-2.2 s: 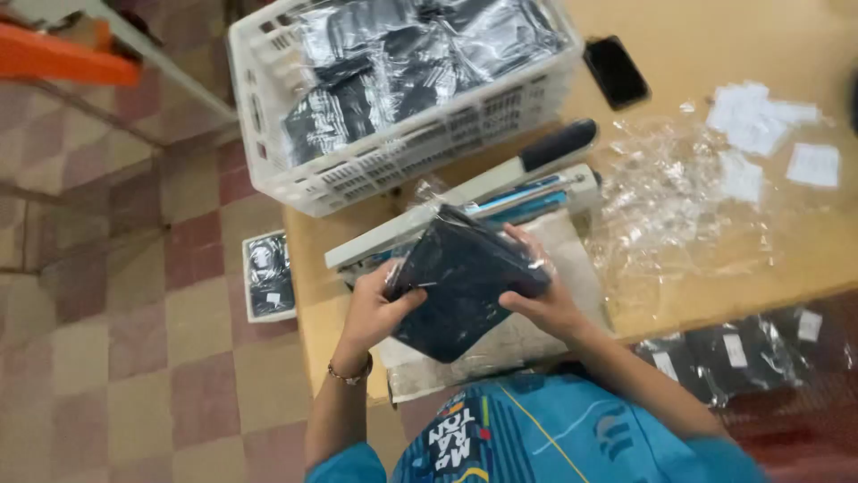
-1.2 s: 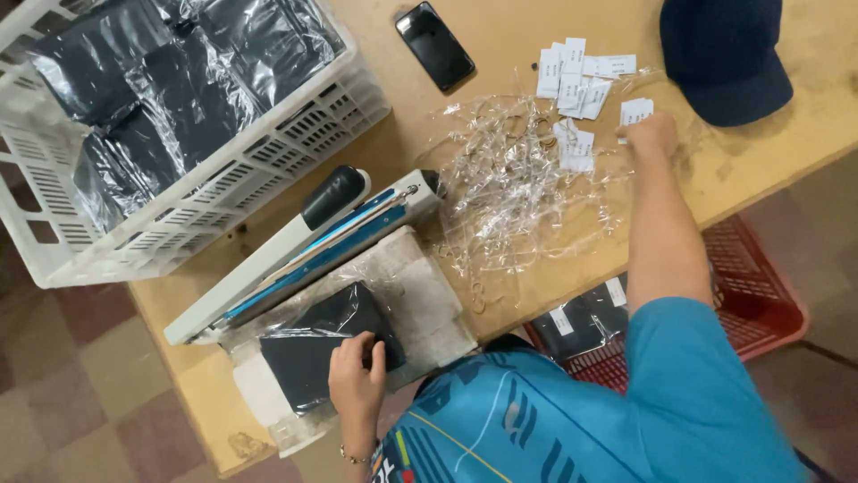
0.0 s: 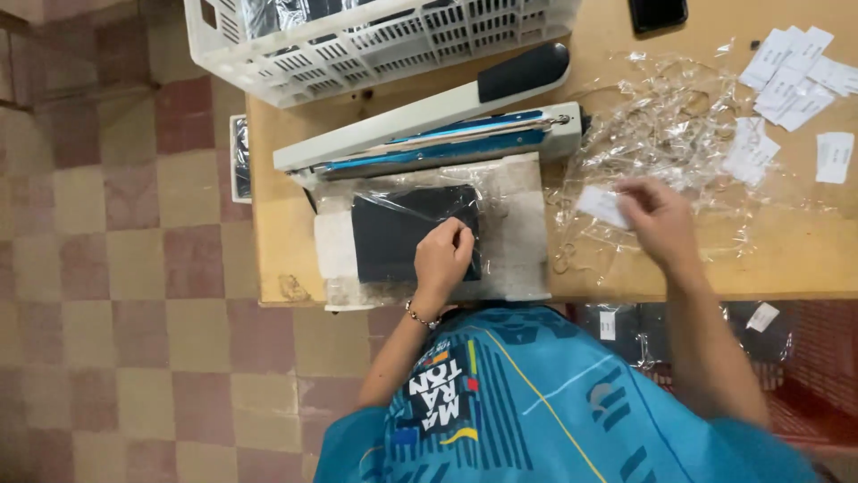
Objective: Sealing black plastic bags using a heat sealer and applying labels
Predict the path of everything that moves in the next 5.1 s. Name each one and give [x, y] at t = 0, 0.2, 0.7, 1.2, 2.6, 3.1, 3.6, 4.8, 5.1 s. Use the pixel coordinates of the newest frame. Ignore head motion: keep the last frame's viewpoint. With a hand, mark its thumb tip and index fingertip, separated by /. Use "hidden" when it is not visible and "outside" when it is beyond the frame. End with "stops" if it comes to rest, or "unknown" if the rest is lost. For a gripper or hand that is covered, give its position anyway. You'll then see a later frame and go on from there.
black item in clear plastic bag: [413, 235] [416, 234] [424, 241] [401, 254] [430, 245] [429, 245] [428, 248] [433, 231] [432, 216]
white paper label: [602, 205] [483, 240] [444, 226] hidden [405, 213] [404, 210] [400, 212] [407, 196] [408, 185]
heat sealer lever with black grip: [426, 114] [426, 114] [426, 114] [426, 114] [427, 133] [436, 137] [434, 138] [431, 107] [431, 107]
left hand: [468, 230]/[464, 237] [468, 236]/[467, 244] [452, 193]/[437, 171] [374, 261]/[383, 259] [361, 204]/[358, 208] [362, 214]/[363, 217] [361, 207]/[361, 211] [361, 189]/[357, 192] [361, 177]/[356, 179]
right hand: [621, 209]/[617, 191] [495, 230]/[489, 222] [477, 277]/[477, 251] [492, 255]/[501, 253] [471, 107]/[497, 98] [475, 120]/[498, 99] [473, 120]/[497, 103] [458, 147]/[468, 147] [464, 136]/[472, 138]

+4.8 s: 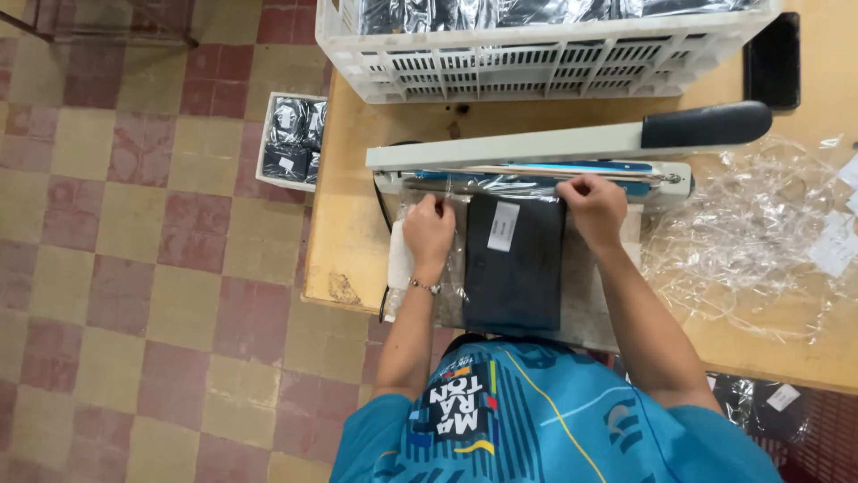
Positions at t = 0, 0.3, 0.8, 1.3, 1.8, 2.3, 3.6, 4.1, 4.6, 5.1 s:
white paper label: [503, 225] [502, 214] [504, 208] [507, 204] [506, 207] [507, 205] [499, 213] stops
heat sealer lever with black grip: [568, 141] [568, 141] [568, 141] [553, 162] [537, 168] [534, 171] [530, 172] [527, 172] [527, 171] [537, 172]
left hand: [447, 206]/[441, 209] [446, 194]/[440, 195] [556, 278]/[554, 224] [562, 263]/[554, 210] [558, 259]/[554, 206] [558, 258]/[553, 207] [457, 255]/[450, 260] [459, 275]/[452, 282] [478, 253]/[451, 248] [481, 245]/[460, 250]
right hand: [555, 185]/[565, 187] [561, 175]/[568, 178] [557, 198]/[571, 200] [536, 148]/[557, 149] [536, 159]/[557, 154] stops

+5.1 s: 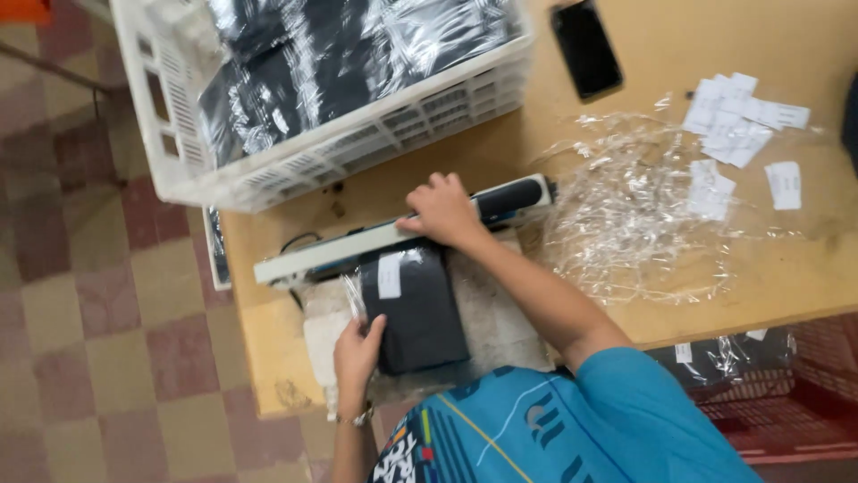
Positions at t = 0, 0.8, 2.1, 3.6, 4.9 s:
black item in clear plastic bag: [413, 306] [418, 303] [421, 302] [479, 323] [740, 482]
white paper label: [389, 275] [390, 272] [397, 269] [463, 315] [754, 457]
left hand: [383, 317]/[372, 324] [391, 288]/[390, 292] [404, 299]/[397, 298] [366, 342]/[342, 300] [546, 372]/[514, 373]
right hand: [396, 222]/[418, 209] [394, 224]/[417, 206] [399, 222]/[419, 214] [484, 323]/[484, 298] outside

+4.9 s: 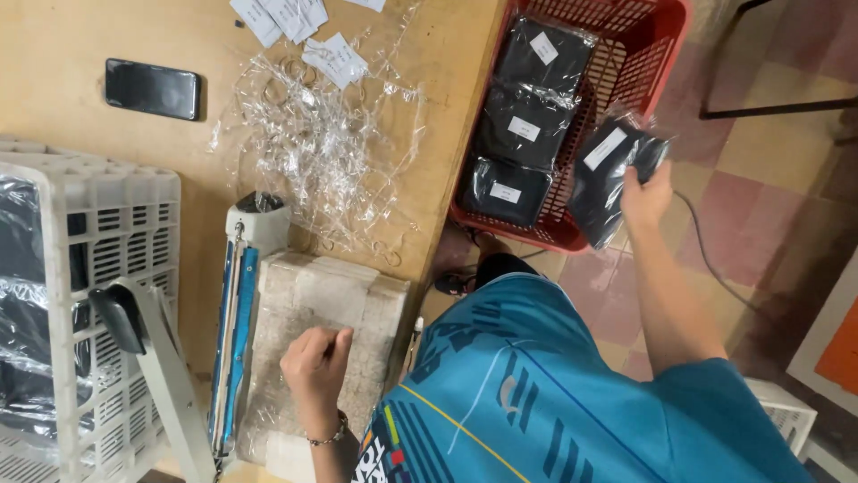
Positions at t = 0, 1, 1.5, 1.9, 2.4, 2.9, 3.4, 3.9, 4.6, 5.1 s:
black item in clear plastic bag: [615, 174] [579, 169] [570, 194] [503, 195] stops
white paper label: [605, 148] [584, 147] [583, 172] [519, 192] stops
black item in clear plastic bag: hidden hidden hidden hidden outside outside outside outside [327, 374] [329, 363]
left hand: [347, 327]/[332, 355] [341, 341]/[333, 367] [346, 344]/[336, 372] [337, 371]/[332, 387] [28, 431]/[52, 433] [37, 336]/[44, 342] outside outside [266, 336]/[267, 329] [253, 358]/[241, 359]
right hand: [634, 167]/[647, 163] [597, 180]/[609, 162] [585, 200]/[598, 192] [540, 246]/[542, 252] [378, 297]/[394, 290] [334, 307]/[347, 308] [358, 293]/[366, 291] [212, 470]/[117, 381] [310, 277]/[321, 273] [336, 313]/[325, 299]

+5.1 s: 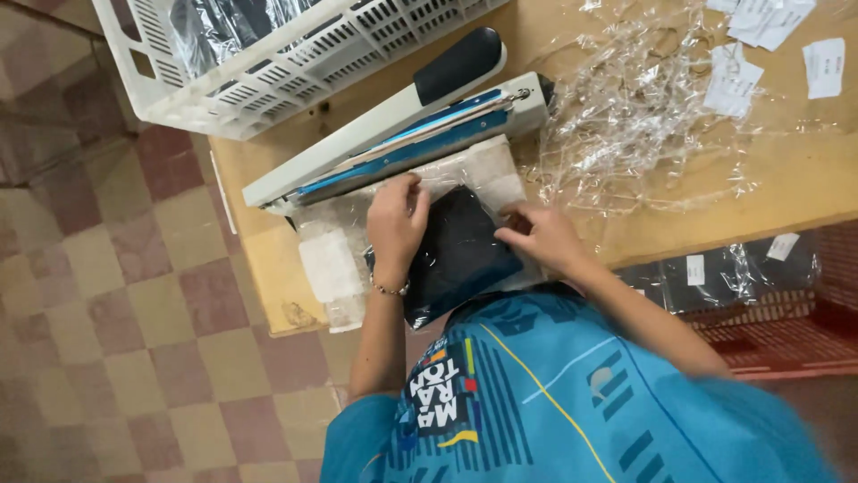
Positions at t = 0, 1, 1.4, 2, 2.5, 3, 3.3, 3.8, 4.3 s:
black item in clear plastic bag: [453, 255] [426, 240] [420, 242] stops
white paper label: hidden hidden hidden outside outside [698, 77] [711, 149] [754, 154] [564, 215]
white paper label: hidden hidden hidden hidden hidden hidden [715, 168] [794, 148] [796, 156]
left hand: [426, 190]/[420, 180] [446, 218]/[441, 217] [497, 251]/[492, 246] [471, 249]/[466, 251] [471, 251]/[465, 252] [717, 77]/[696, 20] [731, 115]/[726, 106] [749, 119]/[734, 121] [540, 236]/[529, 236]
right hand: [499, 233]/[501, 215] [840, 24]/[848, 8] outside outside outside [677, 92]/[688, 100] [706, 165]/[718, 157] [792, 149]/[825, 150] [578, 223]/[592, 221]

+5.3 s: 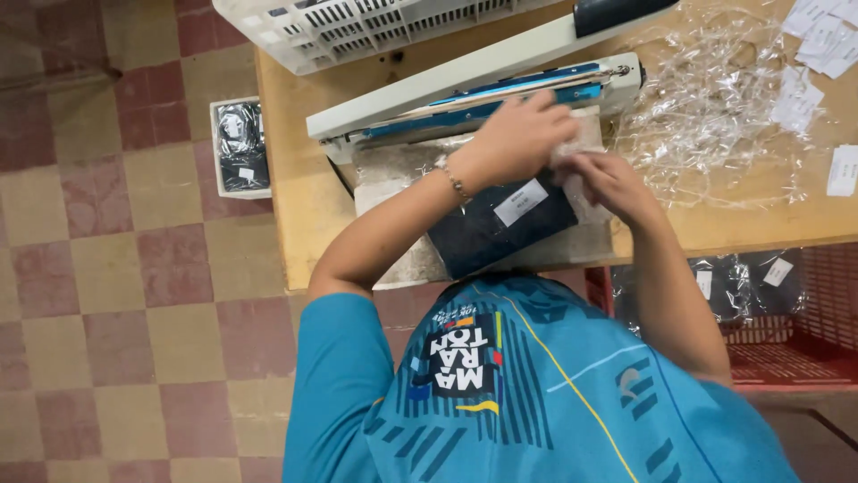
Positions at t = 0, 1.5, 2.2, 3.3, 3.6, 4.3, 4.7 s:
heat sealer lever with black grip: [493, 62] [493, 62] [493, 62] [493, 62] [493, 62] [510, 59] [498, 87]
black item in clear plastic bag: [501, 221] [486, 244] [488, 210] [484, 184] stops
white paper label: [520, 203] [488, 225] [488, 181] [489, 151] [489, 146] [488, 155] [489, 154]
left hand: [549, 154]/[567, 134] [412, 188]/[400, 192] [404, 158]/[400, 161] [502, 144]/[479, 110] [507, 147]/[479, 109] [417, 141]/[403, 151] [413, 145]/[404, 150]
right hand: [568, 147]/[556, 174] [522, 161]/[516, 163] [526, 119]/[523, 115] [525, 99]/[531, 111] [527, 101]/[534, 115] [487, 29]/[500, 29] [490, 67]/[510, 59]

